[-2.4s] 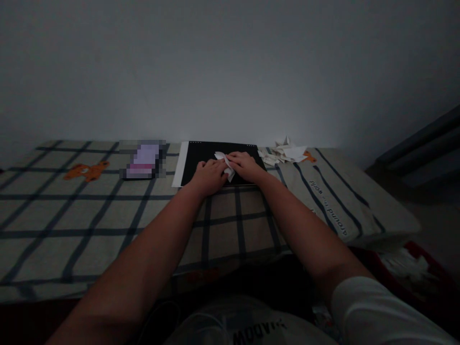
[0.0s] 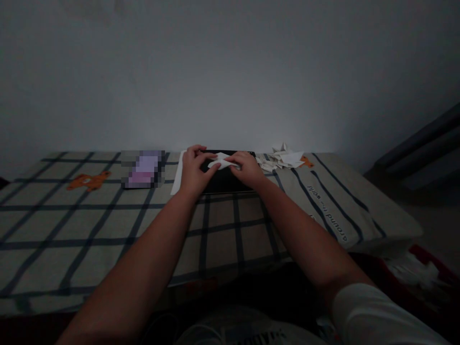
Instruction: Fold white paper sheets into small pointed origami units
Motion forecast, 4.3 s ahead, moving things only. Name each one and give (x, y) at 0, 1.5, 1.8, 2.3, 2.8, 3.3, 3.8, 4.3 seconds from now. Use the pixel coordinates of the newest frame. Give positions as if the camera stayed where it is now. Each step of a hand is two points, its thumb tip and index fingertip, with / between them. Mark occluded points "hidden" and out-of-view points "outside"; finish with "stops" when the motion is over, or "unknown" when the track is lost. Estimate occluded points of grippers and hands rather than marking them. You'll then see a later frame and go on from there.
folded white paper: (221, 161) (225, 170) (225, 170) (227, 175) (227, 173) (225, 169) (227, 174) (227, 174)
left hand: (219, 164)/(216, 156) (222, 170)/(222, 170) (223, 169)/(221, 170) (224, 172)/(223, 172) (225, 168)/(222, 170) (222, 165)/(220, 165) (223, 169)/(222, 171) (222, 168)/(220, 171)
right hand: (230, 167)/(222, 162) (226, 169)/(226, 171) (226, 169)/(226, 171) (226, 171)/(226, 174) (226, 168)/(227, 172) (225, 164)/(225, 168) (225, 171)/(225, 172) (224, 172)/(226, 174)

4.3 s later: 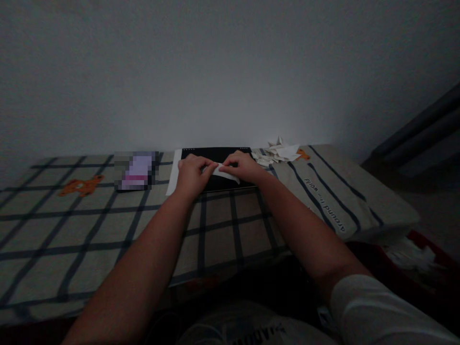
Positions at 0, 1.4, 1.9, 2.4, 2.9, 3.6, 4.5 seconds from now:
folded white paper: (222, 172) (217, 164) (218, 169) (221, 176) (222, 178) (218, 180) (219, 167)
right hand: (219, 170)/(221, 171) (220, 163)/(221, 162) (219, 170)/(223, 172) (221, 163)/(220, 164) (220, 164)/(221, 165) (216, 168)/(218, 170) (218, 163)/(222, 168)

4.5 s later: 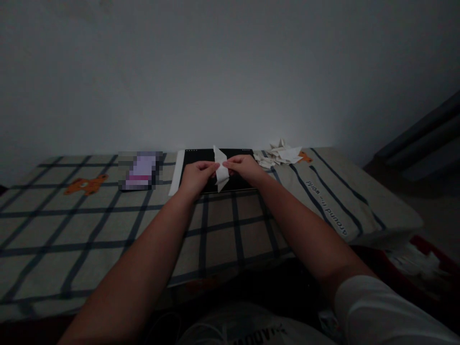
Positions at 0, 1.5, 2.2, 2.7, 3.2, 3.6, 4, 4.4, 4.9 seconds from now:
folded white paper: (221, 169) (217, 158) (219, 153) (217, 150) (213, 148) (211, 149) (212, 149) (223, 158) (221, 171)
left hand: (220, 165)/(218, 166) (219, 166)/(216, 168) (222, 168)/(218, 171) (220, 167)/(218, 169) (218, 165)/(217, 168) (219, 164)/(218, 167) (217, 165)/(218, 166) (220, 171)/(219, 176) (218, 165)/(217, 167)
right hand: (221, 165)/(224, 169) (222, 166)/(222, 168) (222, 165)/(223, 166) (220, 165)/(222, 168) (217, 172)/(220, 176) (216, 168)/(219, 173) (213, 175)/(219, 175) (224, 157)/(226, 160) (222, 162)/(225, 166)

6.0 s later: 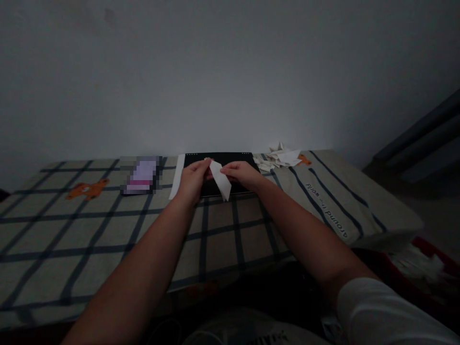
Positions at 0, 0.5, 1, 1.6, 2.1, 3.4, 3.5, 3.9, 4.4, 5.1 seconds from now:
folded white paper: (221, 180) (222, 172) (218, 172) (216, 166) (216, 169) (215, 173) (216, 173) (219, 175) stops
left hand: (211, 158)/(213, 164) (223, 167)/(223, 162) (219, 167)/(207, 165) (219, 169)/(211, 165) (216, 175)/(207, 158) (216, 178)/(216, 176) (216, 179)/(217, 177) (216, 181)/(217, 174) (213, 182)/(221, 174) (218, 183)/(224, 178)
right hand: (218, 172)/(220, 173) (219, 166)/(219, 168) (221, 167)/(226, 166) (221, 173)/(227, 172) (227, 168)/(230, 172) (228, 179)/(225, 179) (228, 178)/(226, 181) (228, 177)/(225, 176) (228, 176)/(227, 179) (235, 173)/(233, 174)

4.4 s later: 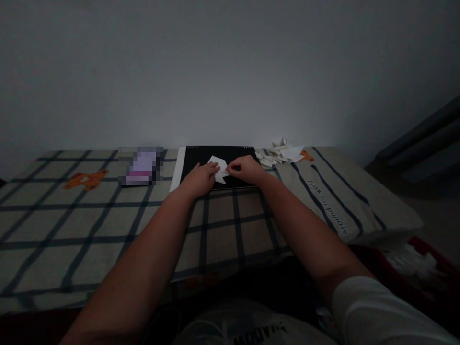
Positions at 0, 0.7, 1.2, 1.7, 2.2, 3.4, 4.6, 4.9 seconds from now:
right hand: (229, 170)/(228, 173) (236, 167)/(234, 169) (230, 174)/(227, 176) (227, 172)/(227, 174) (240, 178)/(237, 179) (233, 168)/(226, 165) (233, 173)/(227, 170) (232, 170)/(230, 173)

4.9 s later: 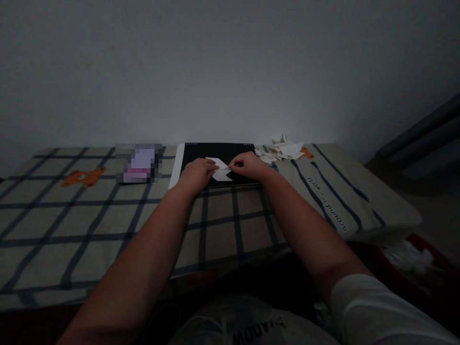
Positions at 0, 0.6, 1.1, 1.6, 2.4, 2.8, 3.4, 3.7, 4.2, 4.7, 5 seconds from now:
folded white paper: (221, 170) (222, 170) (221, 170) (220, 169) (222, 170) (223, 169) (220, 167) (219, 167) (238, 157) (263, 150) (279, 141)
left hand: (214, 171)/(219, 169) (214, 173)/(224, 170) (213, 174)/(224, 171) (214, 174)/(223, 171) (212, 174)/(224, 170) (215, 176)/(221, 173) (229, 179)/(224, 173) (229, 184)/(224, 168) (226, 156)/(227, 163) (259, 157)/(255, 148) (262, 156)/(260, 151)

